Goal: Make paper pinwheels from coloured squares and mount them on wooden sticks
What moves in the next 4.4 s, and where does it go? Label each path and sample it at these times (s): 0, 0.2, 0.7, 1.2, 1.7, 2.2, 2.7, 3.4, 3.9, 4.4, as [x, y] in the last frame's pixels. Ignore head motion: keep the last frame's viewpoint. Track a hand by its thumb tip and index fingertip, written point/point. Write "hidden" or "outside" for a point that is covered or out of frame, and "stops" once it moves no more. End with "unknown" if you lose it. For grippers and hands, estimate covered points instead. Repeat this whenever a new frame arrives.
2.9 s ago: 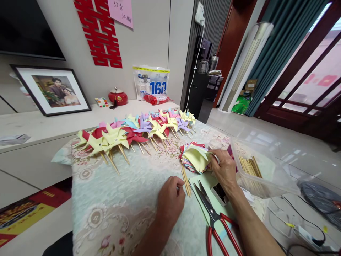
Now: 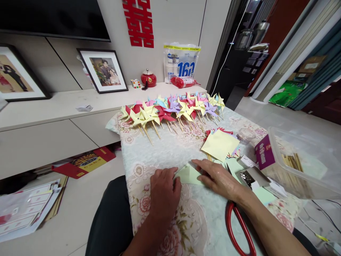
left hand: [175, 177]/[178, 170] [175, 178]/[178, 171] [183, 184]/[187, 174] [183, 175]/[184, 170] [181, 176]/[182, 169] [182, 176]/[185, 177] [199, 203]/[198, 187] [197, 203]/[195, 187] [197, 203]/[199, 187] [193, 203]/[194, 184]
right hand: [201, 176]/[191, 162] [200, 176]/[191, 162] [201, 175]/[192, 163] [201, 174]/[194, 160] [201, 176]/[192, 170] [199, 180]/[191, 182] [200, 181]/[192, 183] [201, 176]/[194, 177] [201, 173]/[194, 171] [199, 182]/[191, 164]

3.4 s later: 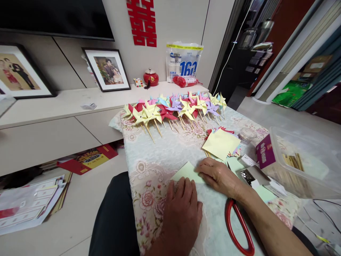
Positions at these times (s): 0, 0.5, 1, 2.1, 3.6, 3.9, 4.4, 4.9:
light green paper square: [187, 173] [188, 173] [191, 175] [197, 166] [195, 168] [194, 167] [194, 164] [196, 165]
left hand: [197, 199]/[196, 184] [198, 200]/[199, 184] [194, 199]/[194, 181] [198, 163]/[197, 165] [194, 166]/[193, 168] [195, 166]/[192, 169] [195, 168]/[197, 170] [202, 175]/[201, 172]
right hand: [202, 174]/[195, 174] [202, 171]/[195, 169] [199, 179]/[192, 162] [203, 168]/[201, 163] [209, 164]/[201, 159] [204, 170]/[195, 168] [204, 168]/[201, 170] [203, 167]/[202, 171]

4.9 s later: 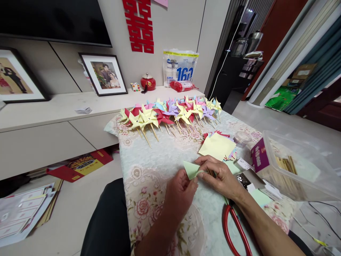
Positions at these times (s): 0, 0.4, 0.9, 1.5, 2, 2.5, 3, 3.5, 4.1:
light green paper square: [192, 170] [193, 170] [197, 172] [197, 174] [199, 177] [200, 175] [199, 179] [198, 180] [199, 176]
left hand: [198, 180]/[197, 177] [193, 176]/[195, 179] [194, 179]/[196, 181] [193, 181]/[197, 180] [195, 184]/[199, 175] [196, 178]/[194, 180] [194, 176]/[193, 184] [192, 176]/[191, 182] [195, 178]/[192, 183]
right hand: [200, 172]/[199, 176] [199, 174]/[199, 174] [199, 171]/[199, 171] [200, 170]/[198, 174] [198, 174]/[196, 157] [200, 173]/[196, 155] [200, 174]/[196, 154] [201, 175]/[197, 155] [203, 172]/[199, 156]

